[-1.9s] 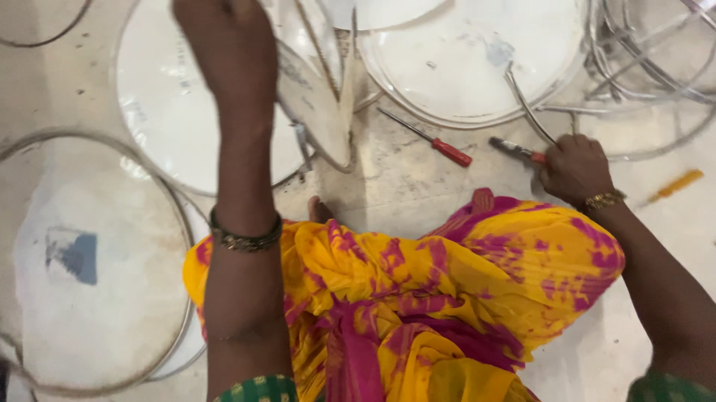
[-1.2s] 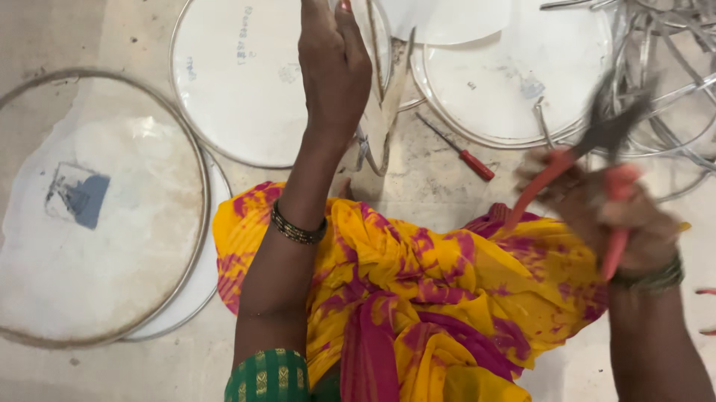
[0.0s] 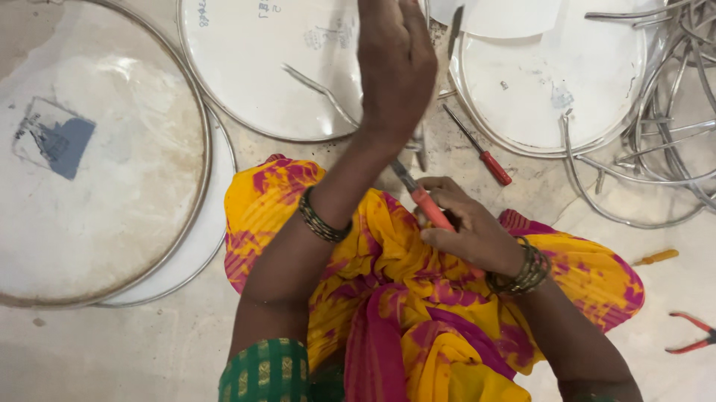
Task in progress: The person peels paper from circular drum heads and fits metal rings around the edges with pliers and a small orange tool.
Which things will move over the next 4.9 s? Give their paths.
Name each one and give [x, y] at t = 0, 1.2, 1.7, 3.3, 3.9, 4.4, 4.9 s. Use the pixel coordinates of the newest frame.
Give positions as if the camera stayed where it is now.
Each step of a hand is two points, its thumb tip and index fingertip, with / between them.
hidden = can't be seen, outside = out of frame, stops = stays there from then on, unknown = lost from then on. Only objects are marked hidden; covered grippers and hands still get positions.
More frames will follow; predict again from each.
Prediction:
torn stained drum head: [431, 67] [419, 68] [452, 72] [436, 34] [420, 24] [506, 38] [466, 24]
large red-handled pliers: [425, 203] [435, 209] [432, 207] [402, 181] [412, 190] [470, 178] [441, 195]
bent metal rim strip: [322, 92] [345, 79] [370, 60] [388, 106] [379, 94] [485, 55] [425, 151]
left hand: outside [391, 43]/[354, 7] [417, 27]/outside outside [408, 7]/outside outside unknown
right hand: [426, 236]/[418, 218] [469, 236]/[421, 211] [441, 213]/[416, 216] [398, 196]/[376, 169] [406, 187]/[385, 178] [467, 182]/[447, 170] [432, 211]/[408, 189]

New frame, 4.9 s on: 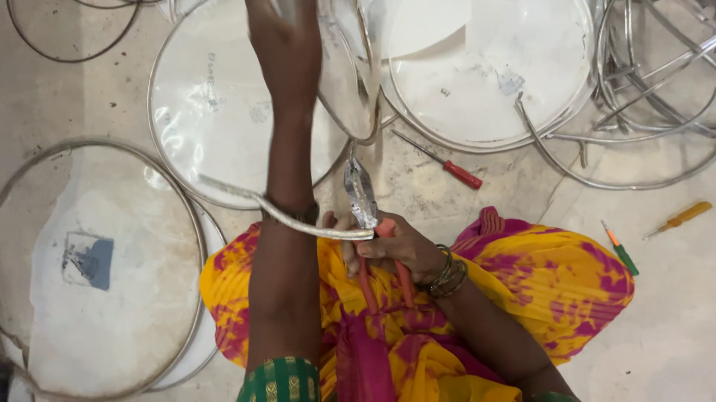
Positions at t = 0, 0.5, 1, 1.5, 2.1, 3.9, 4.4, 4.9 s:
torn stained drum head: [348, 64] [306, 67] [330, 73] [349, 58] [311, 74] hidden hidden [339, 64]
large red-handled pliers: [373, 229] [350, 217] [360, 213] [370, 210] [340, 226] [390, 141] [384, 119] [387, 133]
bent metal rim strip: [285, 218] [283, 262] [317, 262] [350, 253] stops
curved metal rim strip: [362, 201] [332, 204] [337, 203] [355, 238] [314, 259] [350, 105] [356, 89] [358, 105]
right hand: [363, 248]/[341, 231] [348, 239]/[326, 207] [352, 220]/[348, 227] [355, 240]/[340, 222] [344, 257]/[330, 235] [373, 159]/[387, 143] [379, 135]/[397, 111] [406, 126]/[412, 105]

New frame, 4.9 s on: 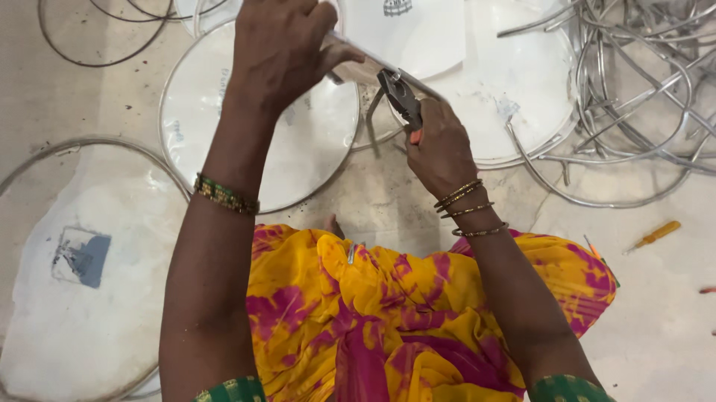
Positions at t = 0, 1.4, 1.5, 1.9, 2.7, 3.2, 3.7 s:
torn stained drum head: [364, 67] [219, 128] [219, 128] [219, 129] [210, 102] [199, 106] [224, 110]
large red-handled pliers: [407, 112] [512, 136] [510, 150] [493, 186] stops
curved metal rim strip: [373, 109] [358, 147] [358, 147] [358, 147] [374, 168] [401, 149] hidden
left hand: [358, 57]/[321, 30] [151, 90]/[145, 105] unknown
right hand: [413, 131]/[420, 112] [509, 148]/[530, 119] [500, 159]/[528, 132] [359, 234]/[360, 228] [405, 166]/[404, 160] [412, 165]/[411, 164] [663, 34]/[668, 30]

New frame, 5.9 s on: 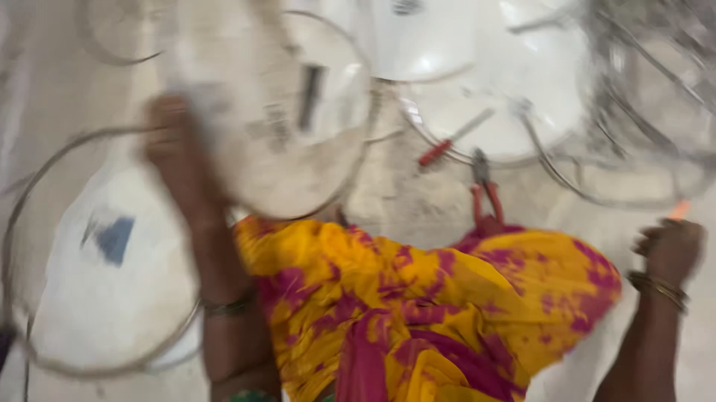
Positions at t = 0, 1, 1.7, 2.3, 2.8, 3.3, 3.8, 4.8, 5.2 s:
torn stained drum head: [274, 106] [344, 195] [340, 149] [337, 136] [338, 140] [333, 147] [350, 167] [339, 151] [333, 150]
small orange and green screwdriver: [680, 212] [424, 138] [416, 109] [402, 71] [397, 70] [396, 78] [381, 110] [405, 87] [402, 81]
left hand: [177, 116]/[175, 107] [353, 176]/[325, 146] [306, 54]/[296, 59] [312, 42]/[301, 50] [315, 43]/[306, 53] [318, 56]/[308, 63] [323, 73]/[318, 78] [317, 56]/[315, 64] [314, 54]/[313, 62]
right hand: [672, 211]/[660, 212] [399, 152]/[394, 140] [417, 123]/[419, 94] [412, 89]/[417, 79] [406, 84]/[408, 74] [403, 82]/[408, 73] [392, 115]/[391, 99] [413, 95]/[406, 81] [412, 89]/[405, 81]

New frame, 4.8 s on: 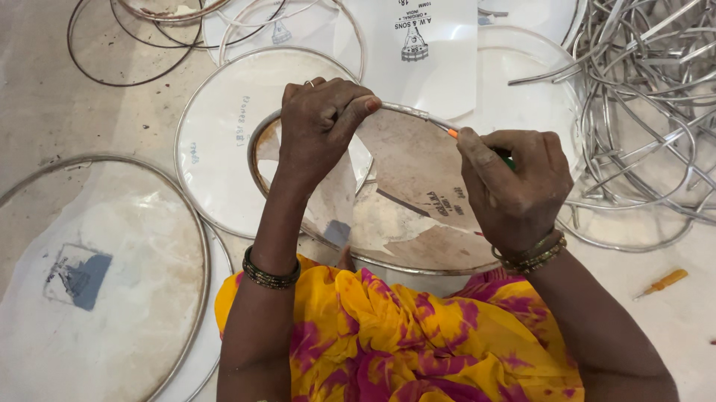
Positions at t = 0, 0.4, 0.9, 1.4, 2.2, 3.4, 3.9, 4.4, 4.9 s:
torn stained drum head: [386, 188] [380, 186] [383, 186] [399, 199] [387, 182] [384, 190] [386, 194] [388, 208] [381, 214]
small orange and green screwdriver: [459, 135] [455, 130] [456, 127] [455, 125] [448, 129] [445, 131] [450, 135] [450, 164] [460, 142]
left hand: [378, 101]/[372, 108] [376, 99]/[370, 106] [378, 102]/[368, 108] [382, 115]/[377, 120] [367, 99]/[363, 103] [366, 120]/[357, 121] [368, 127]/[356, 127] [371, 150]/[359, 148] [323, 147]/[316, 150]
right hand: [464, 143]/[462, 131] [462, 137]/[460, 130] [456, 133]/[461, 121] [462, 129]/[456, 122] [458, 142]/[462, 128] [450, 144]/[456, 132] [451, 150]/[473, 142] [463, 168]/[461, 177] [474, 152]/[456, 146]

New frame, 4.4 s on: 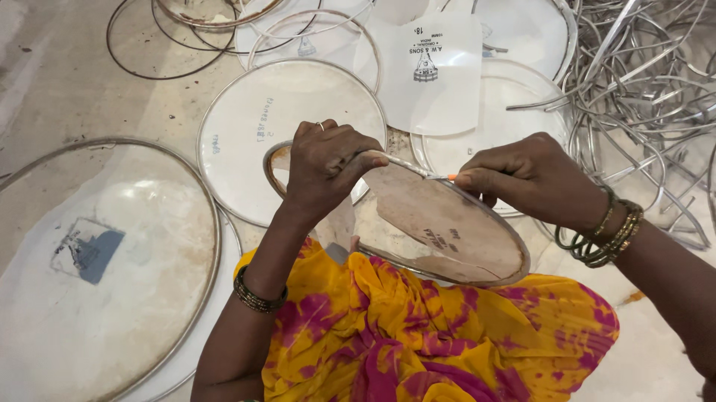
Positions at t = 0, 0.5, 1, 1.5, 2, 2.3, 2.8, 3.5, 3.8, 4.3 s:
torn stained drum head: [397, 212] [389, 218] [390, 215] [382, 209] [390, 237] [386, 237] [382, 225] [379, 224] [376, 232] [363, 175]
small orange and green screwdriver: [454, 178] [465, 158] [424, 175] [418, 168] [418, 201] [407, 205] [404, 181] [390, 190] [375, 210] [379, 115]
left hand: [387, 158]/[376, 157] [344, 154]/[336, 157] [350, 154]/[342, 155] [355, 151]/[347, 153] [357, 187]/[348, 183] [348, 188]/[340, 181] [346, 174]/[336, 170] [335, 181]/[330, 175] [329, 189]/[327, 182] [328, 126]/[319, 130]
right hand: [466, 180]/[463, 190] [477, 167]/[460, 163] [442, 187]/[428, 171] [434, 183]/[423, 167] [425, 203]/[426, 207] [420, 207]/[417, 223] [414, 191]/[420, 185] [400, 191]/[396, 200] [382, 202]/[383, 221] [389, 119]/[402, 111]

